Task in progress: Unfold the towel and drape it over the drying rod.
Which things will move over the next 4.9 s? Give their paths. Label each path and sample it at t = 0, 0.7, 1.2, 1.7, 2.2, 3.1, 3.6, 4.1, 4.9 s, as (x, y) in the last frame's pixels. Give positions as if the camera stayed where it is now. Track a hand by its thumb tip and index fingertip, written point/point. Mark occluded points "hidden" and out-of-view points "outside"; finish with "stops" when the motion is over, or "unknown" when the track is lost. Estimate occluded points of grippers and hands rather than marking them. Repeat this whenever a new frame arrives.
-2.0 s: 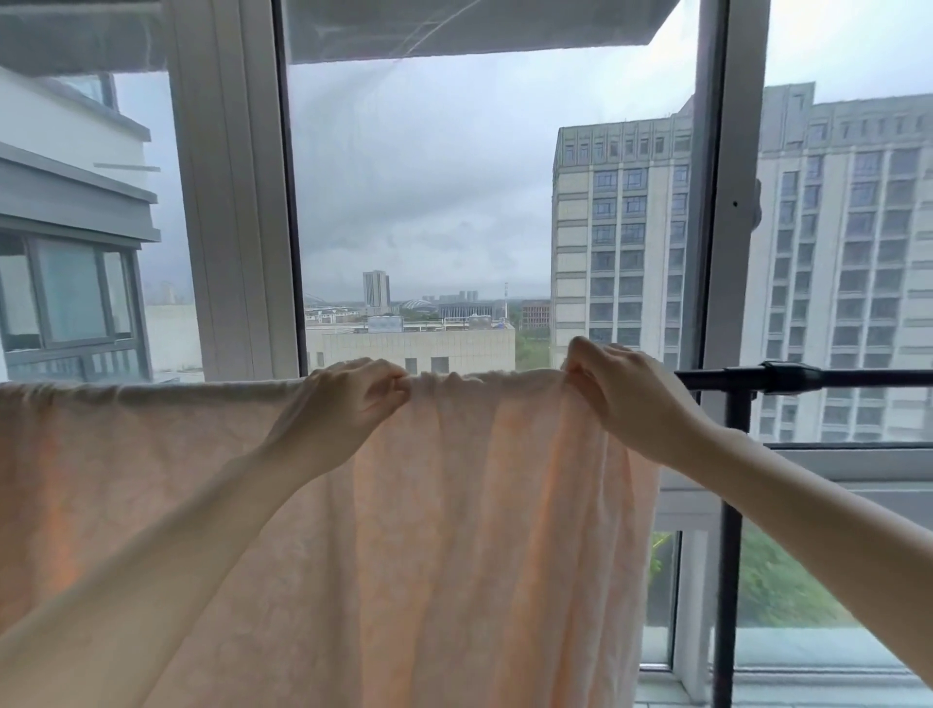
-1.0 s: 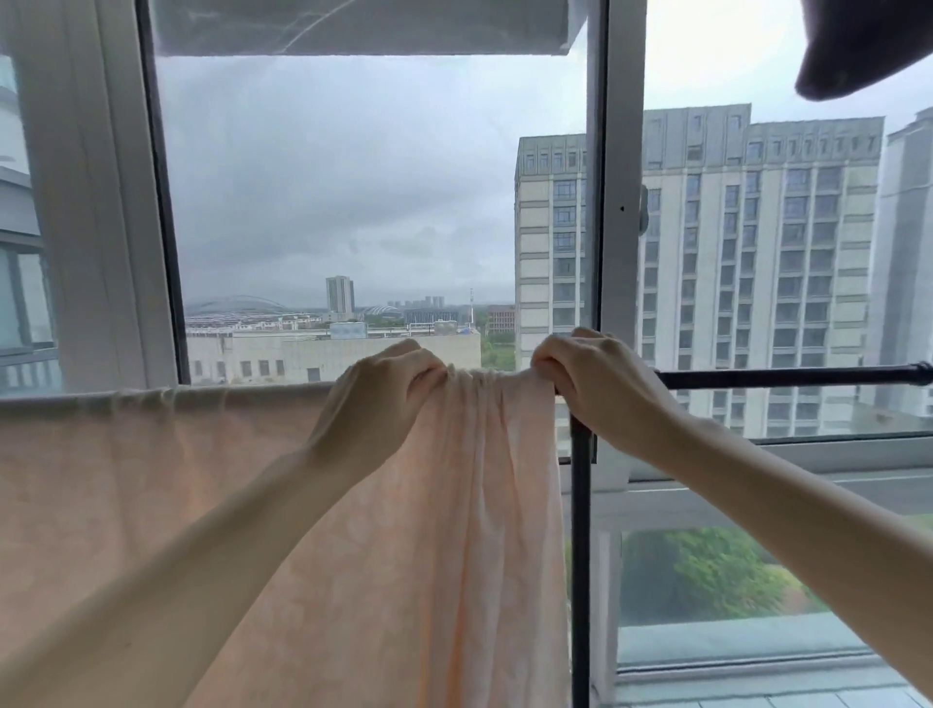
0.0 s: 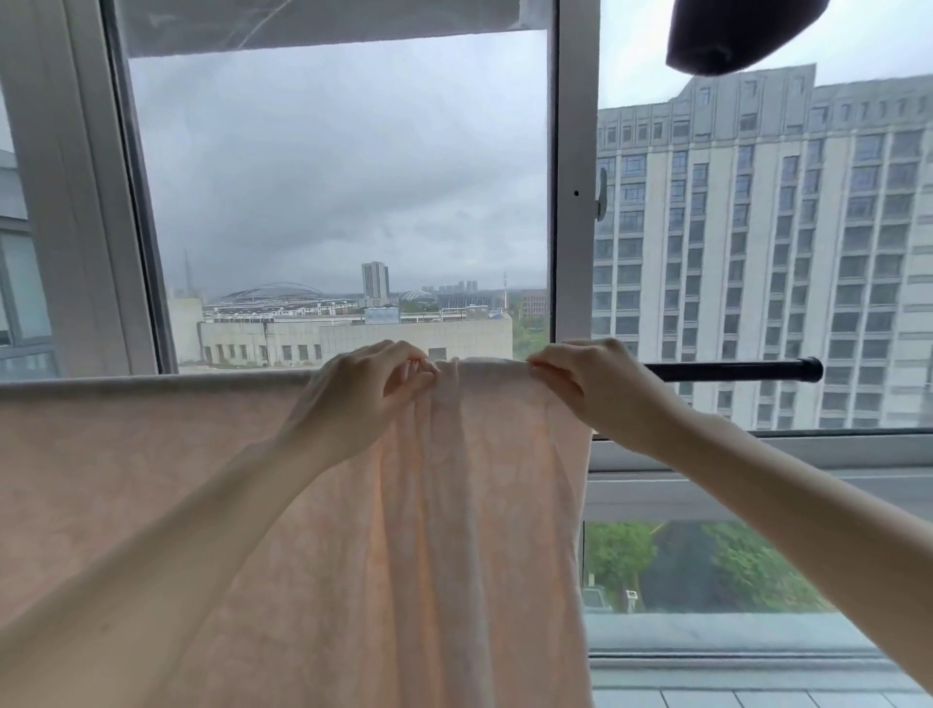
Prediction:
peach patterned towel: (306, 543) (365, 525) (400, 522) (425, 517) (427, 502) (597, 518) (573, 539) (525, 546) (488, 550)
left hand: (434, 370)/(429, 365) (510, 368)/(507, 361) (507, 372)/(500, 365) (519, 367)/(507, 362) (514, 369)/(513, 361) (665, 354)/(663, 357) (643, 353)/(642, 362) (567, 355)/(568, 350) (458, 360)/(456, 365)
right hand: (532, 367)/(526, 368) (625, 371)/(635, 363) (703, 326)/(701, 326) (709, 351)/(706, 332) (652, 363)/(655, 369) (814, 336)/(815, 343) (741, 386)/(733, 370) (738, 348)/(731, 370) (644, 346)/(636, 353)

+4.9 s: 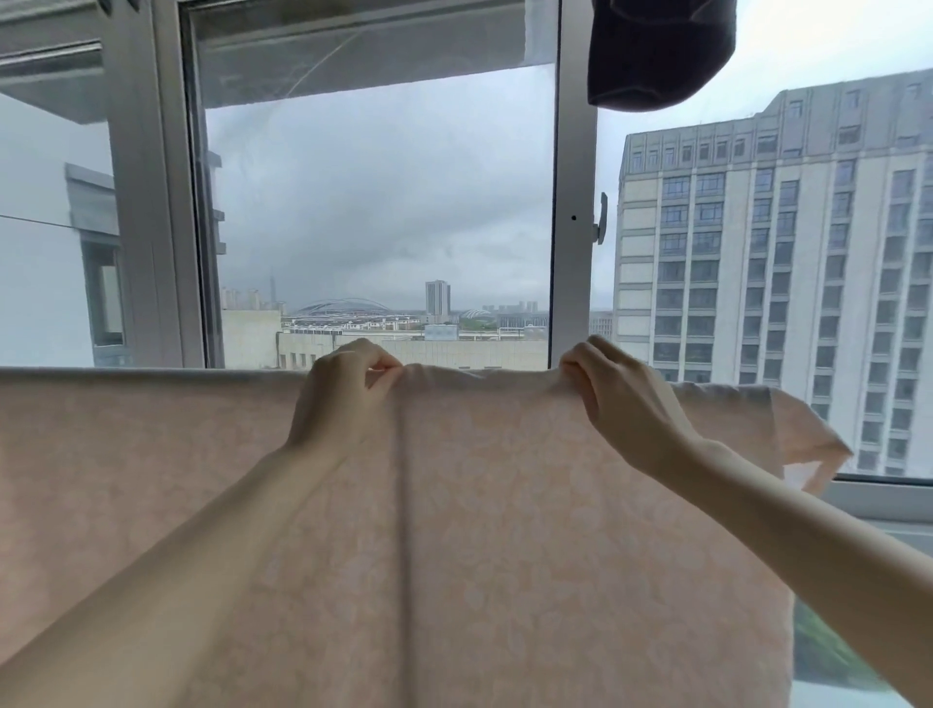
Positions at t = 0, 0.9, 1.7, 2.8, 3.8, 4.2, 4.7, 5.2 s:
peach patterned towel: (401, 540) (462, 538) (499, 533) (299, 515) (197, 499) (138, 493) outside outside
left hand: (400, 368)/(399, 372) (440, 358)/(443, 362) (558, 381)/(560, 384) (274, 377)/(278, 376) (187, 380)/(210, 371) (122, 379)/(144, 369) (11, 373)/(30, 368) (29, 369)/(54, 360)
right hand: (567, 363)/(567, 370) (731, 359)/(735, 367) (805, 399)/(786, 402) (359, 369)/(375, 373) (234, 382)/(278, 380) (230, 361)/(274, 383) (71, 363)/(95, 368) (43, 354)/(76, 354)

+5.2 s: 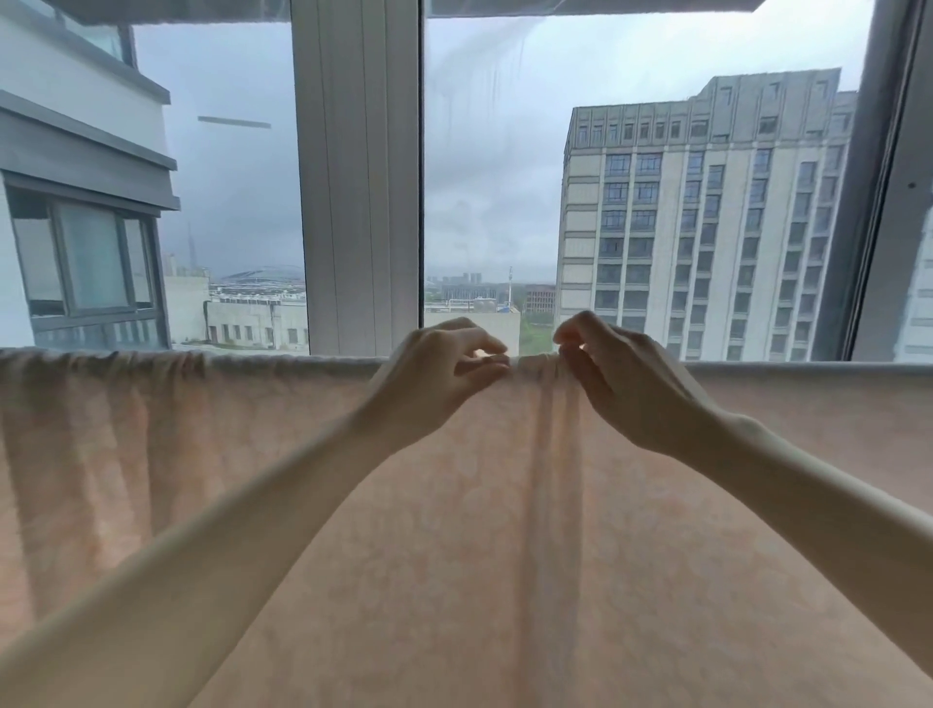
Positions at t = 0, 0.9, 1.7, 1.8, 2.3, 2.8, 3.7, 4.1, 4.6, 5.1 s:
peach patterned towel: (466, 533) (417, 536) (158, 543) (133, 542) (97, 539) (98, 545) outside outside outside outside
left hand: (512, 365)/(506, 350) (408, 365)/(408, 355) (120, 381)/(134, 350) (89, 383)/(106, 355) (46, 365)/(68, 350) outside/(14, 345) outside outside outside outside
right hand: (562, 344)/(563, 341) (444, 354)/(463, 362) (210, 386)/(260, 367) (235, 373)/(295, 370) (103, 379)/(137, 357) (173, 345)/(181, 351) (5, 354)/(75, 363) (34, 358)/(45, 363) (15, 337)/(39, 342) outside

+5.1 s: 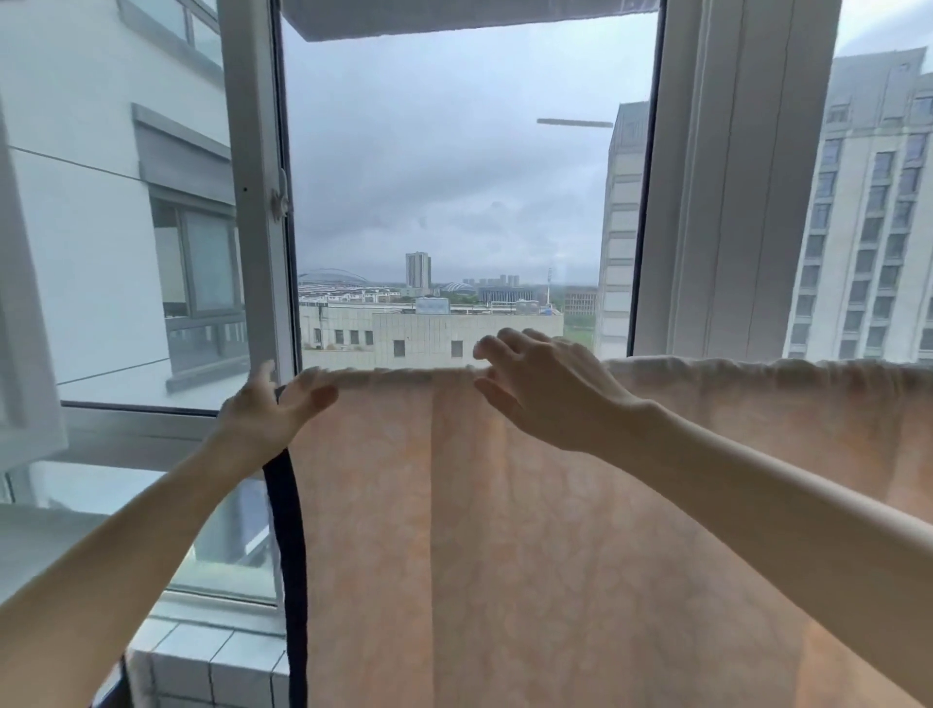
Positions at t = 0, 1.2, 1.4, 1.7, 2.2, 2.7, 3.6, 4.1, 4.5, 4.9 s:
peach patterned towel: (598, 537) (421, 544) (468, 542) (483, 535) (431, 538) (484, 538) (595, 533) (730, 528) (776, 526) (754, 517)
left hand: (349, 383)/(292, 382) (245, 415)/(263, 435) (290, 419)/(293, 424) (273, 388)/(274, 391) (213, 379)/(212, 371) (302, 418)/(302, 407) (465, 377)/(463, 369) (650, 359)/(642, 358) (638, 358)/(636, 368) (666, 348)/(657, 354)
right hand: (472, 375)/(476, 351) (268, 373)/(278, 371) (325, 374)/(337, 368) (364, 383)/(366, 375) (280, 355)/(290, 357) (346, 378)/(358, 372) (504, 383)/(514, 374) (742, 376)/(726, 347) (757, 363)/(752, 368) (742, 301)/(731, 300)

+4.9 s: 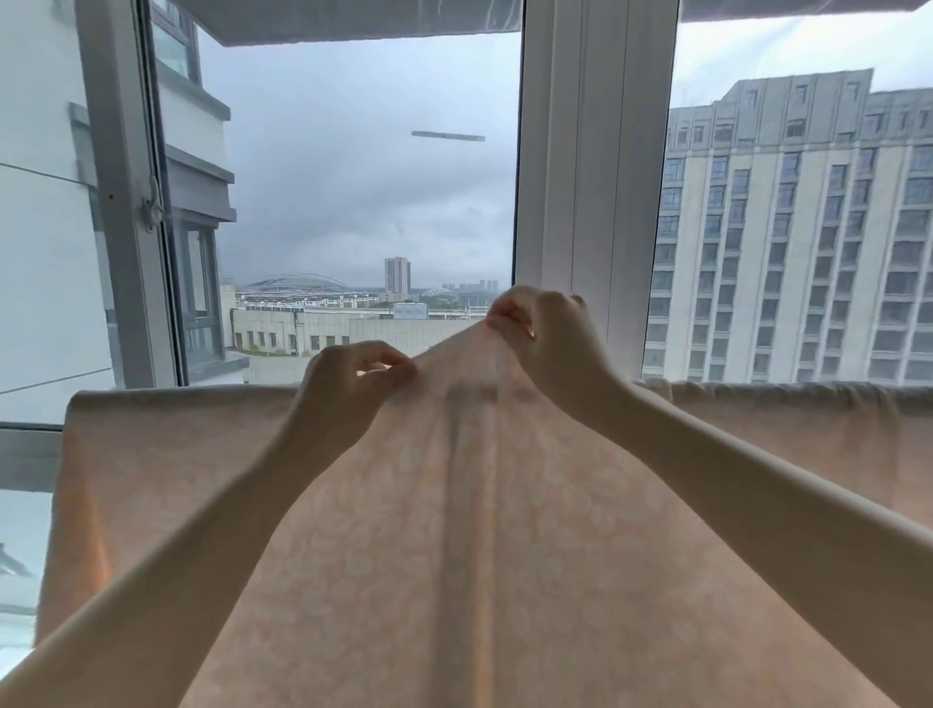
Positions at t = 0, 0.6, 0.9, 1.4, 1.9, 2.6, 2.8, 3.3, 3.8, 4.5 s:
peach patterned towel: (488, 533) (501, 546) (513, 540) (613, 558) (773, 565) (835, 575) (859, 573) (869, 570) (900, 561) outside
left hand: (421, 365)/(417, 371) (428, 352)/(430, 360) (441, 364)/(442, 372) (644, 369)/(631, 380) (608, 355)/(609, 373) (817, 377)/(808, 386) (780, 363)/(778, 379) (903, 385)/(874, 392) (885, 369)/(871, 378) outside
right hand: (494, 318)/(488, 317) (582, 381)/(587, 381) (657, 360)/(661, 358) (654, 357)/(656, 358) (796, 378)/(818, 383) (882, 361)/(901, 366) outside/(929, 387) outside outside outside

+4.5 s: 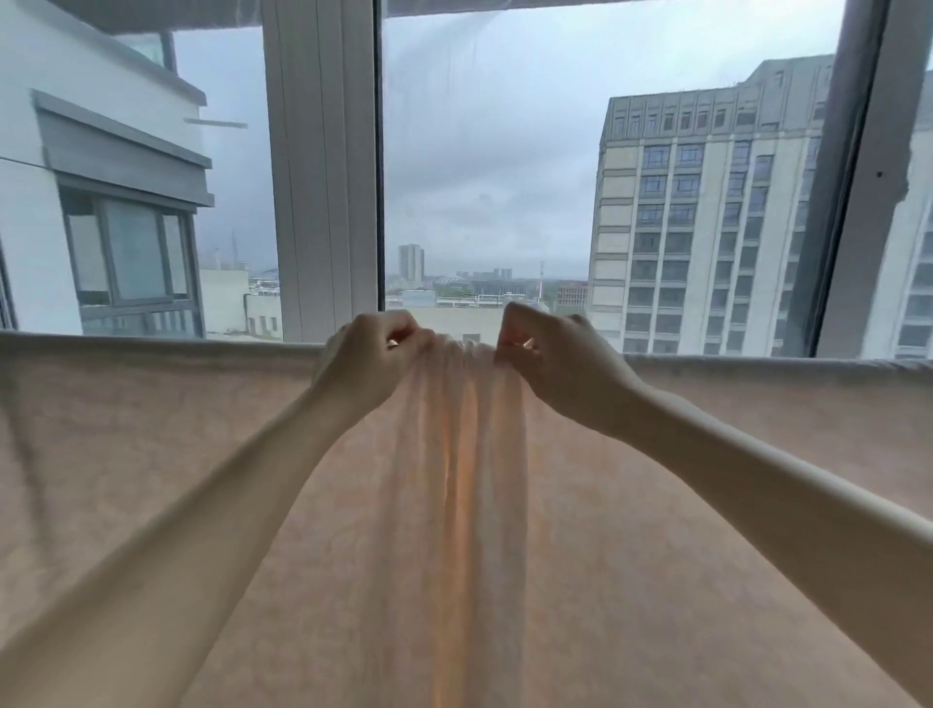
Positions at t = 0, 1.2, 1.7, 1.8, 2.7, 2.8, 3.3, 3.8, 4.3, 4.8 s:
peach patterned towel: (466, 528) (534, 549) (655, 547) (693, 549) (918, 585) (928, 591) (932, 581) outside outside outside
left hand: (430, 327)/(422, 352) (387, 317)/(390, 340) (692, 355)/(671, 351) (713, 354)/(688, 347) (726, 340)/(699, 383) (805, 354)/(758, 370) (744, 338)/(735, 350) outside/(911, 361) (925, 344)/(899, 359) (893, 340)/(885, 359)
right hand: (502, 344)/(506, 346) (675, 338)/(662, 350) (780, 349)/(763, 358) (807, 358)/(788, 357) outside outside outside outside outside outside

